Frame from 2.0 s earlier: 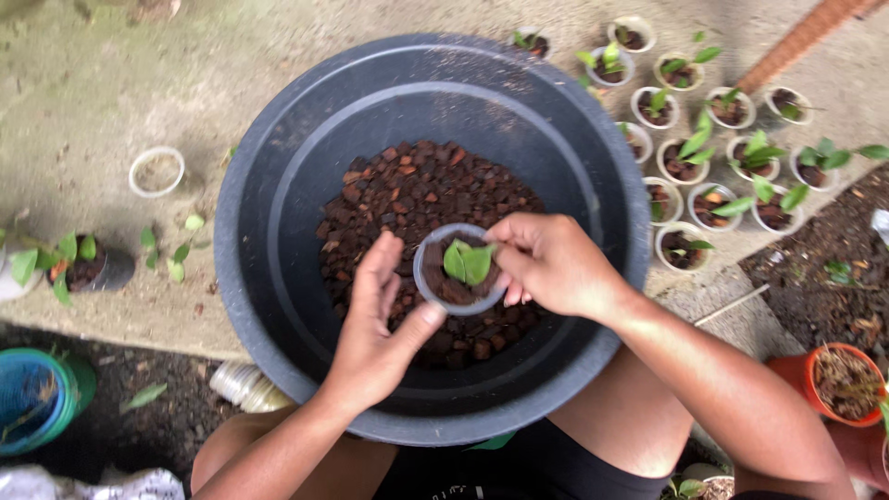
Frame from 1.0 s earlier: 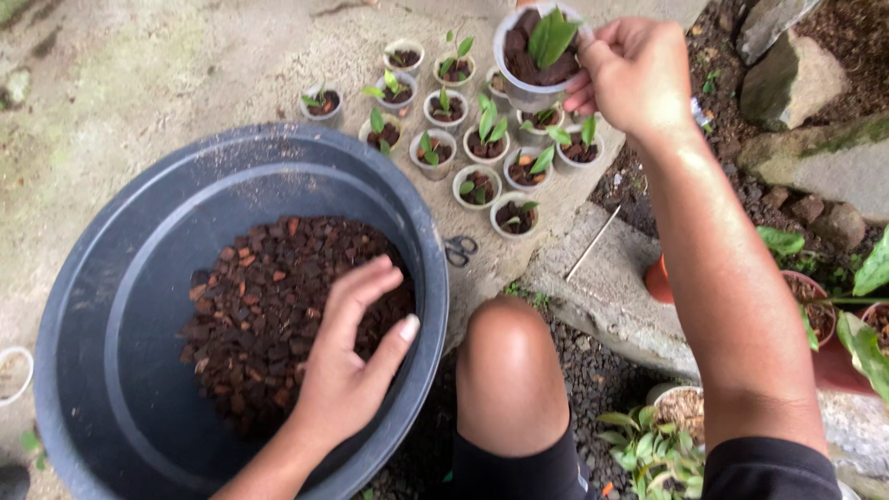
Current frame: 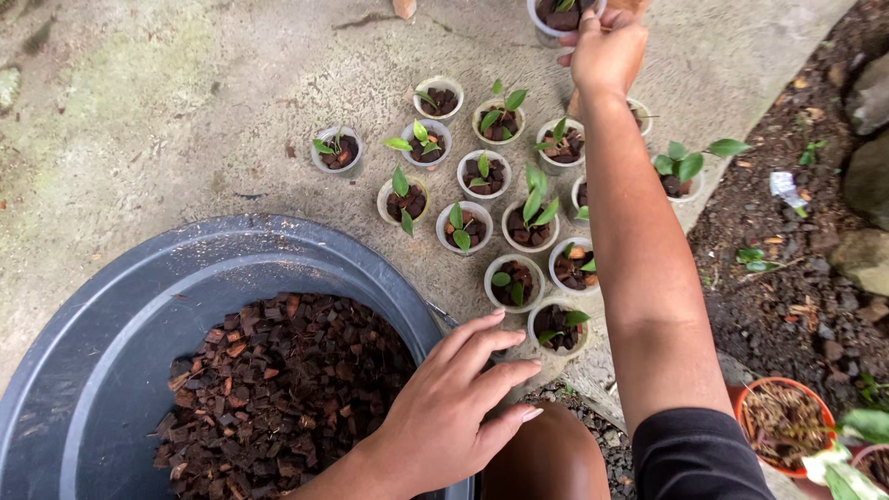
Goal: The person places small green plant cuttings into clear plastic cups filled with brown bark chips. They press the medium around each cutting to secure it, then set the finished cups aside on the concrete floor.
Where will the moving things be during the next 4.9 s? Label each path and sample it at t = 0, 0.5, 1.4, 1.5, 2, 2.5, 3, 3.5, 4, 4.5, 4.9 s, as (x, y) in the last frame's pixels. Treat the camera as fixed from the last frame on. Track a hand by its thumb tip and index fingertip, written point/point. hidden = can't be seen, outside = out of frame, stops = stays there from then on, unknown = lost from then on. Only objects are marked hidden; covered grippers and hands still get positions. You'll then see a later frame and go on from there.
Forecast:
clear plastic cup with green cutting and bark: (561, 15) (539, 41) (531, 76) (533, 78) (534, 71) (534, 99) hidden hidden hidden hidden hidden
left hand: (530, 418)/(530, 369) (539, 389)/(536, 348) (507, 392)/(503, 364) (509, 390)/(503, 364) (504, 414)/(500, 382) outside/(425, 456) outside outside (74, 469)/(24, 481) outside outside
right hand: (588, 5)/(582, 17) (556, 39)/(546, 57) (550, 86)/(564, 84) (552, 86)/(565, 83) (559, 74)/(552, 83) (536, 97)/(557, 101) (343, 474)/(324, 432) outside outside outside outside

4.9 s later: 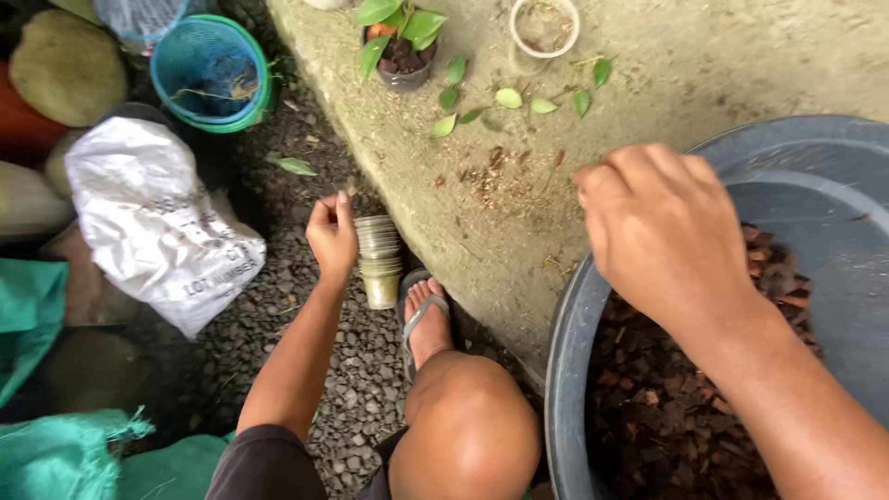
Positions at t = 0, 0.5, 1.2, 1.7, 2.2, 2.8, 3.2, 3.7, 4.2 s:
clear plastic cup with green stains: (374, 226) (374, 226) (369, 264) (344, 265) (332, 224) (443, 281) (712, 348) (690, 327) (689, 330)
stack of clear plastic cups: (379, 267) (379, 267) (379, 267) (358, 301) (384, 296) stops
left hand: (344, 189)/(347, 201) (357, 236)/(327, 237) (348, 255)/(346, 257) (325, 267)/(316, 272) (304, 229)/(309, 223) (423, 263)/(429, 235) (726, 328)/(748, 316) (684, 306)/(695, 295) (672, 309)/(679, 299)
right hand: (591, 189)/(591, 184) (563, 180)/(562, 162) (458, 288)/(450, 276) (464, 288)/(453, 275) (473, 283)/(464, 269) (835, 385)/(849, 378) (878, 497)/(881, 477) (699, 425)/(696, 385) (669, 416)/(686, 385)

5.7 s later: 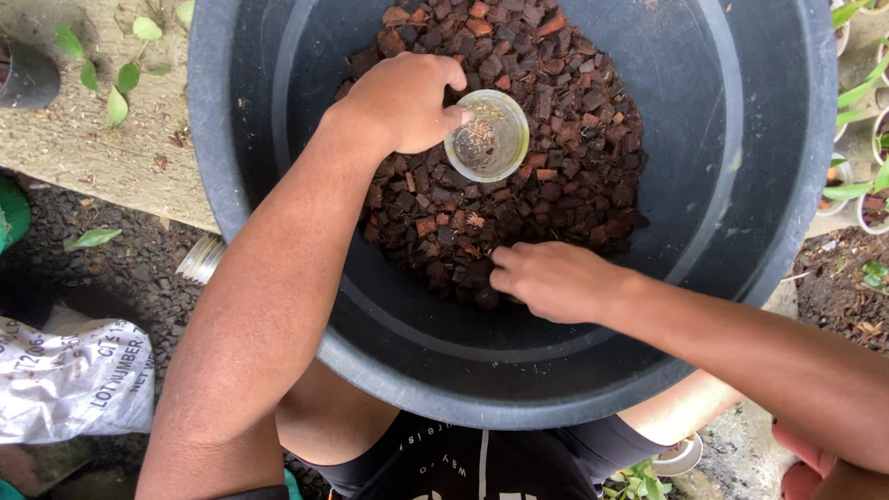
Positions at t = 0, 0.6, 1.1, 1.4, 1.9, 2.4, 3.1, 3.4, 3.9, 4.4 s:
right hand: (523, 293)/(502, 281) (501, 163)/(501, 127) (480, 186)/(479, 184) (428, 237)/(418, 225) (412, 216)/(382, 190) (388, 210)/(380, 211) (383, 252)/(346, 222) (387, 260)/(351, 239) (402, 273)/(367, 257) (398, 267)/(377, 268)

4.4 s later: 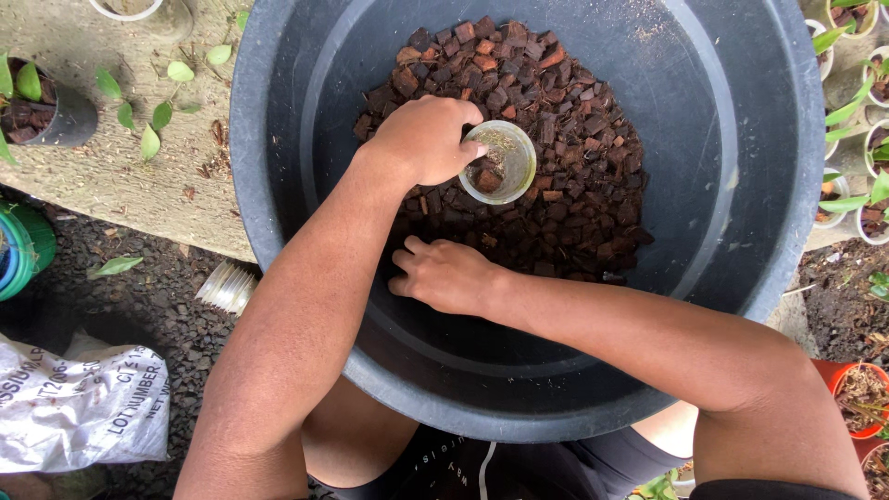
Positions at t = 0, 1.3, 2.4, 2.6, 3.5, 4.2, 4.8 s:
left hand: (480, 149)/(476, 122) (469, 152)/(480, 134) (471, 160)/(478, 145) (471, 160)/(478, 144) (484, 165)/(482, 143) (482, 159)/(480, 138) (482, 154)/(481, 129)
right hand: (417, 285)/(396, 286) (513, 170)/(504, 147) (582, 183)/(562, 145) (603, 184)/(578, 162) (606, 292)/(561, 263) (547, 298)/(525, 265) (515, 323)/(509, 275)

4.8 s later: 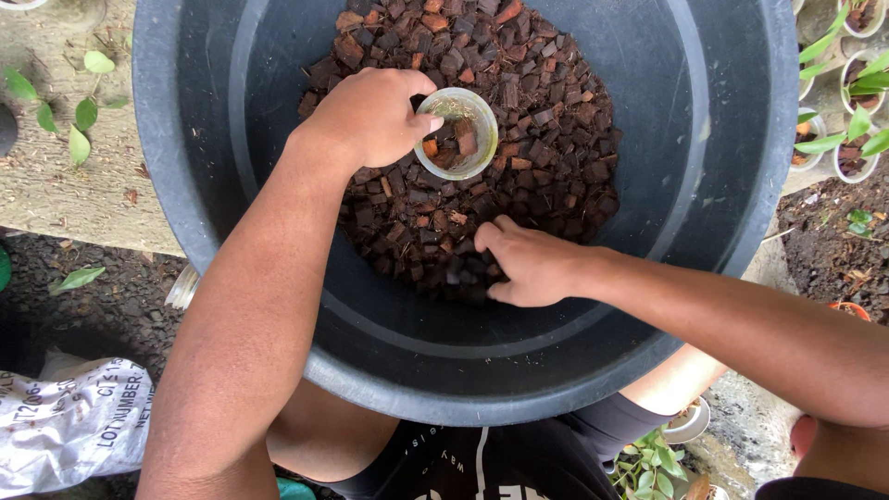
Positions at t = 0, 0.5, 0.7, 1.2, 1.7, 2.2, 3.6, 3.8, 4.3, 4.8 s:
left hand: (435, 119)/(432, 92) (435, 118)/(432, 94) (433, 117)/(431, 95) (431, 117)/(428, 90) (429, 118)/(424, 87) (424, 122)/(428, 93) (423, 123)/(430, 107) (425, 126)/(429, 107) (444, 135)/(452, 109) (457, 114)/(463, 102)
right hand: (492, 296)/(482, 247) (498, 304)/(478, 279) (512, 288)/(486, 275) (439, 272)/(398, 261) (435, 276)/(419, 264) (468, 169)/(471, 147) (460, 117)/(447, 113) (462, 120)/(459, 110) (467, 121)/(473, 108) (476, 106)/(478, 91)

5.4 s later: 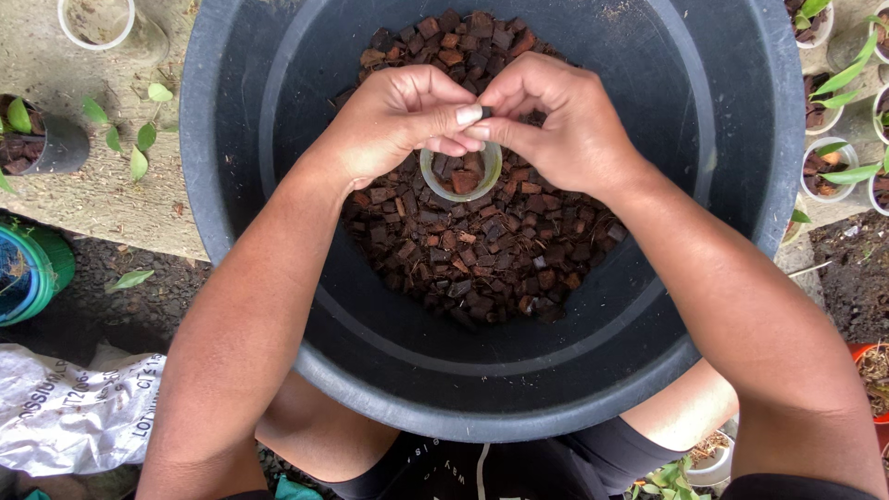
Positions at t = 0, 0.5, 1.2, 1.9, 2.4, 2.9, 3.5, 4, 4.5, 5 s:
reddish-brown bark chip: (464, 181) (464, 181) (464, 181) (464, 181) (460, 182) (481, 121) (484, 96) (474, 87) (471, 177) (473, 180)
left hand: (470, 107)/(474, 109) (473, 110)/(477, 117) (454, 144)/(462, 116) (437, 143)/(452, 129) (439, 146)/(455, 130) (470, 99)/(471, 119) (467, 82)/(460, 109) (452, 61)/(456, 95) (457, 85)/(458, 71) (477, 117)/(476, 114)
right hand: (476, 122)/(484, 109) (493, 122)/(498, 109) (490, 141)/(494, 126) (466, 172)/(459, 169) (464, 190)/(467, 177) (487, 127)/(489, 106) (475, 112)/(486, 107) (476, 99)/(485, 96) (467, 184)/(468, 167) (476, 130)/(491, 111)

